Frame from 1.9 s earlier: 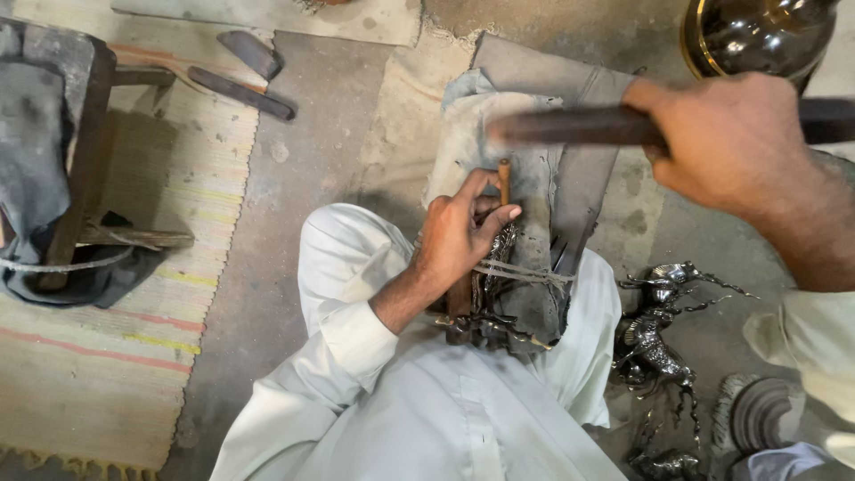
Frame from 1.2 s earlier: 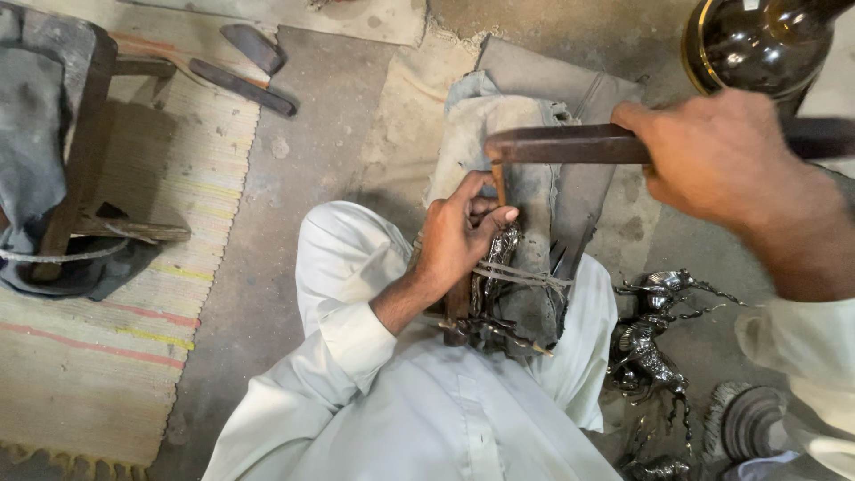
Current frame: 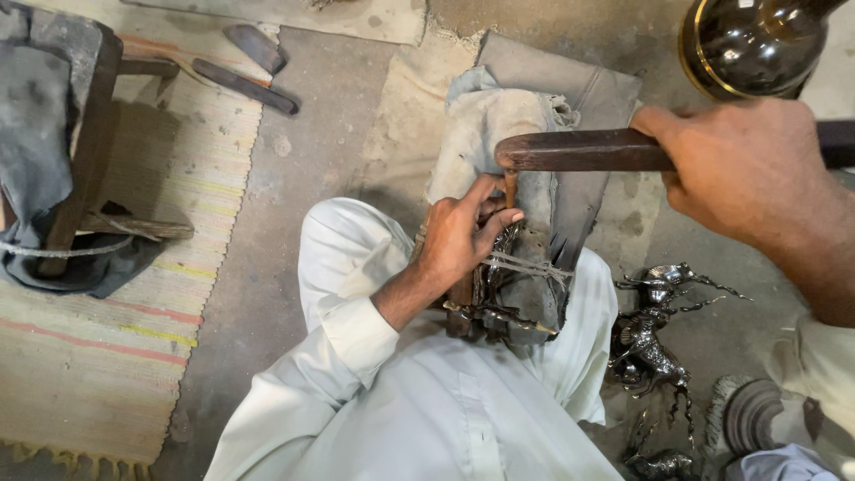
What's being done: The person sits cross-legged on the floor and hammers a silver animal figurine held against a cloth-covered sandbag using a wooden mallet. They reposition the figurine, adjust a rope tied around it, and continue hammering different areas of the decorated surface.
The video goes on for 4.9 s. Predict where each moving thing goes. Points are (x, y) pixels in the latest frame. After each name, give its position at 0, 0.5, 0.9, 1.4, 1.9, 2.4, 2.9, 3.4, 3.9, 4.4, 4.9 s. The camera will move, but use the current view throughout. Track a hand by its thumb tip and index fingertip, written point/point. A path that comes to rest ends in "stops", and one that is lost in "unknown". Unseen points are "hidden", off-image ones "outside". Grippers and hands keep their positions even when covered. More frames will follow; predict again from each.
dark wooden mallet stick: (681, 148) (685, 140) (681, 166) (675, 148) (679, 170) (685, 164) (691, 156) (674, 163) (675, 178) (693, 172) (691, 190)
small wooden-handled chisel: (510, 195) (511, 195) (506, 195) (487, 188) (512, 200) (513, 203) (512, 203) (504, 192) (510, 213) stops
left hand: (517, 214)/(501, 187) (520, 215)/(501, 189) (516, 213)/(503, 181) (504, 205)/(493, 182) (517, 220)/(504, 188) (516, 219)/(505, 188) (518, 222)/(508, 189) (513, 215)/(502, 186) (514, 229)/(503, 206) (512, 229)/(507, 198) (513, 227)/(513, 200)
right hand: (688, 165)/(656, 122) (677, 179)/(660, 134) (677, 182)/(656, 146) (670, 173)/(652, 124) (687, 187)/(670, 152) (684, 186)/(674, 150) (681, 178)/(684, 138) (681, 174)/(655, 135) (665, 197)/(652, 160) (681, 187)/(681, 156) (692, 214)/(689, 180)

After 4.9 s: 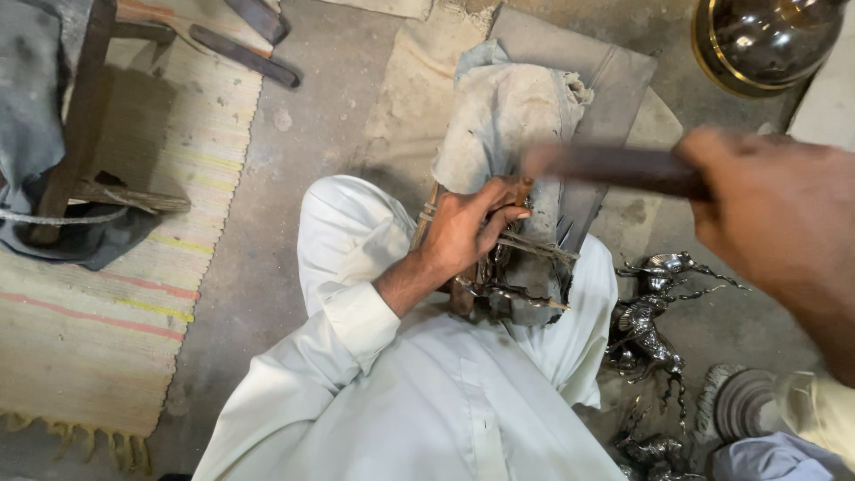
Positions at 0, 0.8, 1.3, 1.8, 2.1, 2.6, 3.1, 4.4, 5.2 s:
dark wooden mallet stick: (701, 175) (722, 136) (689, 177) (701, 175) (685, 189) (693, 182) (678, 178) (695, 163) (680, 187)
left hand: (517, 210)/(519, 181) (513, 205)/(507, 168) (514, 216)/(511, 188) (511, 215)/(510, 185) (514, 215)/(510, 187) (515, 213)/(514, 182) (513, 211)/(510, 175) (515, 218)/(508, 190) (514, 219)/(507, 183)
right hand: (702, 200)/(700, 165) (680, 159)/(698, 120) (681, 192)/(672, 158) (697, 194)/(696, 158) (696, 215)/(687, 176) (692, 206)/(694, 169) (691, 207)/(681, 173) (690, 187)/(696, 151) (694, 202)/(678, 172)

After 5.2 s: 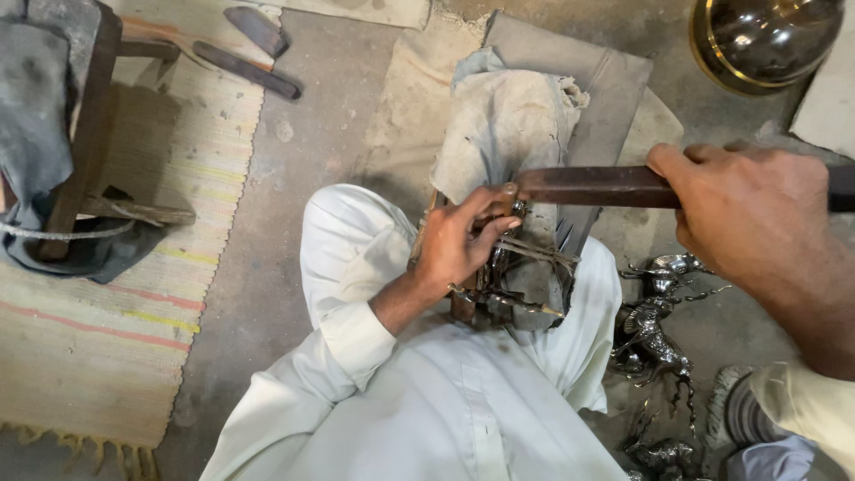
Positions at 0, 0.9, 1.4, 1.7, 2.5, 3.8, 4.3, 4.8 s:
dark wooden mallet stick: (681, 187) (536, 244) (530, 241) (528, 250) (584, 234) (674, 138) (668, 168) (665, 172)
silver antelope figurine: (498, 255) (498, 255) (486, 283) (487, 285) (495, 256) stops
grey rope loop: (534, 251) (534, 251) (502, 267) (500, 273) (515, 269) (526, 254) stops
small wooden-handled chisel: (506, 203) (474, 226) (485, 242) (482, 250) (496, 216) (500, 201) (498, 204) (510, 214)
left hand: (515, 223)/(507, 188) (485, 243)/(481, 212) (484, 269)/(483, 237) (480, 278)/(482, 246) (499, 237)/(495, 205) (514, 222)/(497, 191) (512, 224)/(497, 194) (514, 231)/(502, 199)
right hand: (696, 202)/(678, 172) (523, 276)/(530, 250) (503, 283)/(514, 254) (505, 289)/(513, 264) (564, 277)/(563, 250) (670, 159)/(658, 111) (672, 185)/(649, 150) (659, 191)/(647, 156)

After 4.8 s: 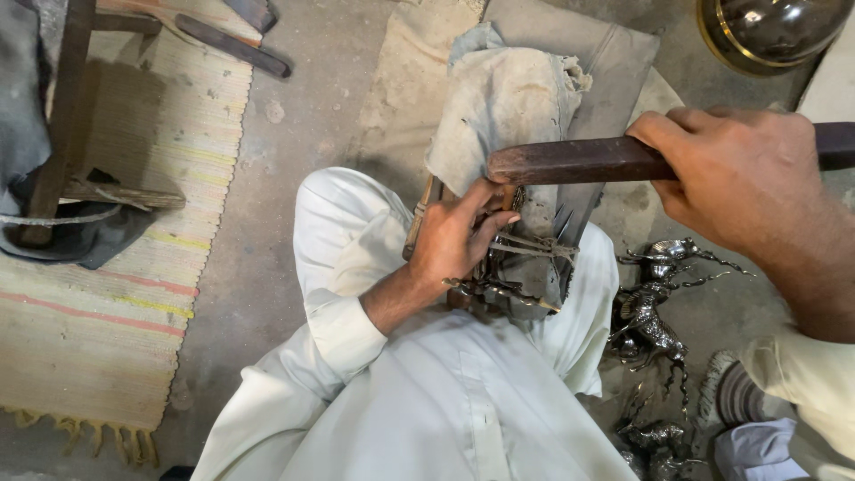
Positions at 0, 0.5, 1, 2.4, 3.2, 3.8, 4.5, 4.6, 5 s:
dark wooden mallet stick: (668, 156) (677, 150) (689, 141) (640, 287) hidden hidden hidden hidden hidden
silver antelope figurine: (494, 249) (494, 249) (494, 249) (494, 249) (494, 249) (522, 245) (516, 263) (516, 262) (531, 251)
grey rope loop: (530, 247) (530, 247) (530, 247) (530, 247) (484, 248) (536, 224) (537, 226) (539, 226) (559, 225)
small wooden-handled chisel: (508, 199) (507, 192) (508, 188) (428, 193) (463, 219) (504, 164) (514, 186) (514, 188) (524, 188)
left hand: (512, 216)/(499, 184) (514, 212)/(498, 184) (511, 212)/(499, 184) (431, 207)/(433, 202) (480, 239)/(468, 219) (520, 169)/(505, 160) (489, 195)/(520, 172) (490, 194)/(523, 173) (498, 183)/(521, 175)
right hand: (660, 177)/(650, 140) (694, 169)/(669, 134) (684, 169)/(677, 129) (615, 271)/(623, 280) (489, 290)/(508, 246) (560, 277)/(570, 275) (531, 334)/(537, 315) (535, 331)/(539, 318) (577, 311)/(586, 311)

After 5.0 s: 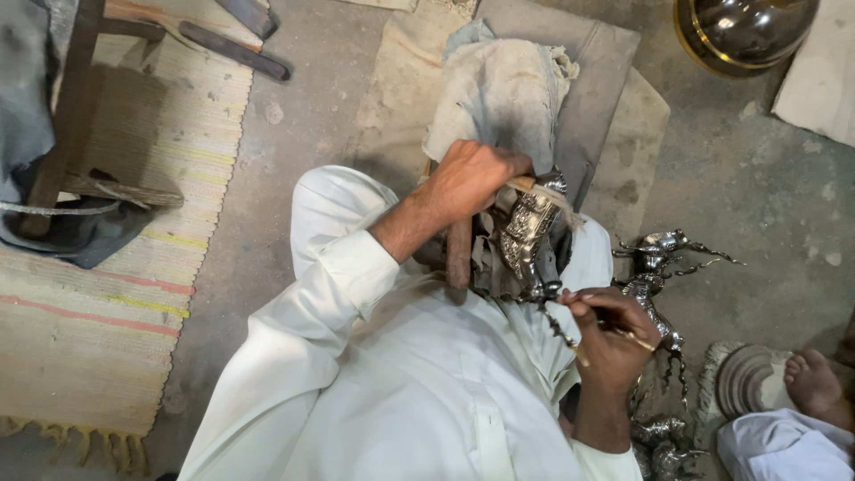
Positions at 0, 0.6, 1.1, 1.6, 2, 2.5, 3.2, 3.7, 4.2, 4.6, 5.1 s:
silver antelope figurine: (528, 230) (516, 218) (530, 218) (468, 221) (468, 222) (496, 207) (499, 196) (493, 187) (488, 188) (490, 191) (493, 197)
grey rope loop: (554, 199) (555, 197) (547, 185) (507, 195) (505, 182) (529, 165) (518, 153) (509, 148) (499, 149) (498, 161) (497, 167)
small wooden-handled chisel: (518, 183) (535, 181) (507, 162) (482, 164) (442, 153) (489, 142) (480, 139) (469, 137) (444, 145) (422, 142) (417, 126)
left hand: (492, 179)/(514, 170) (530, 163)/(535, 158) (511, 166)/(512, 146) (495, 156)/(484, 145) (466, 160)/(440, 146) (506, 145)/(491, 143) (497, 143)/(484, 127) (495, 149)/(478, 128) (479, 158)/(452, 159) (453, 172)/(430, 147) (429, 139)/(423, 109)
right hand: (574, 301)/(583, 300) (563, 304)/(559, 302) (615, 292)/(609, 281) (483, 353)/(496, 301) (454, 340)/(465, 275) (469, 280)/(486, 243) (526, 193)/(552, 163) (517, 173)/(543, 136) (512, 181)/(529, 139) (529, 196)/(537, 162) (541, 215)/(559, 176)

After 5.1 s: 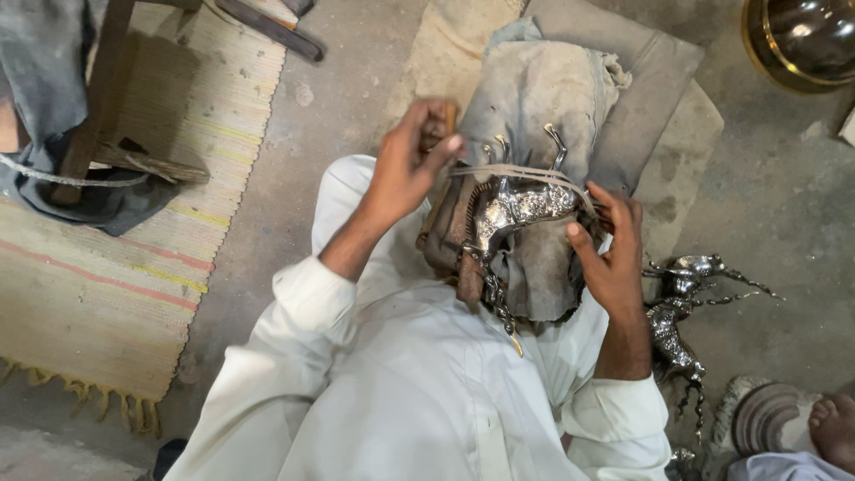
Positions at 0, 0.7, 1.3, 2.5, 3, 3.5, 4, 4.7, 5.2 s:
small wooden-handled chisel: (449, 123) hidden hidden hidden (531, 122) stops
small wooden-handled chisel: hidden hidden hidden hidden (521, 68) (527, 250) (480, 179) (488, 166) (529, 192)
left hand: (460, 137)/(456, 105) (546, 160)/(542, 119) (532, 149)/(537, 118) (541, 151)/(538, 120) (520, 45)/(521, 42) (514, 252)/(523, 233) (494, 212)/(489, 201) (499, 204)/(497, 174) (525, 214)/(533, 189)
right hand: (569, 226)/(593, 187) (571, 254)/(595, 217) (560, 258)/(583, 224) (553, 250)/(574, 226) (578, 252)/(598, 232) (557, 265)/(577, 241) (649, 280)/(643, 267) (572, 353)/(607, 345) (633, 335)/(636, 314)

